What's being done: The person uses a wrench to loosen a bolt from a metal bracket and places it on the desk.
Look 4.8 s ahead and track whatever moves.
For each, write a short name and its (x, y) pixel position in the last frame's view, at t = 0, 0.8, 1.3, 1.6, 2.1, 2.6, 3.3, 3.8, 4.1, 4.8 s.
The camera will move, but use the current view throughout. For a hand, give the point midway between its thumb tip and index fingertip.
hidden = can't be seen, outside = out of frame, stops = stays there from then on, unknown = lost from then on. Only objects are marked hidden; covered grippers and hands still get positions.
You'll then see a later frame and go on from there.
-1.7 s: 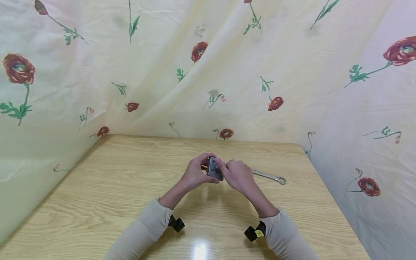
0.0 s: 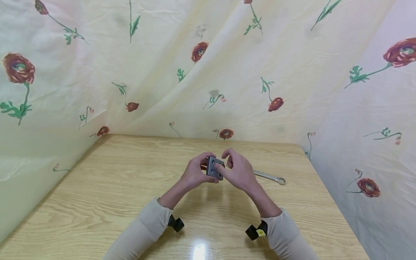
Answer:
right hand: (226, 163) (228, 169) (228, 169) (227, 172) (230, 167) (228, 169) (228, 168) (227, 170) (229, 165) (228, 169)

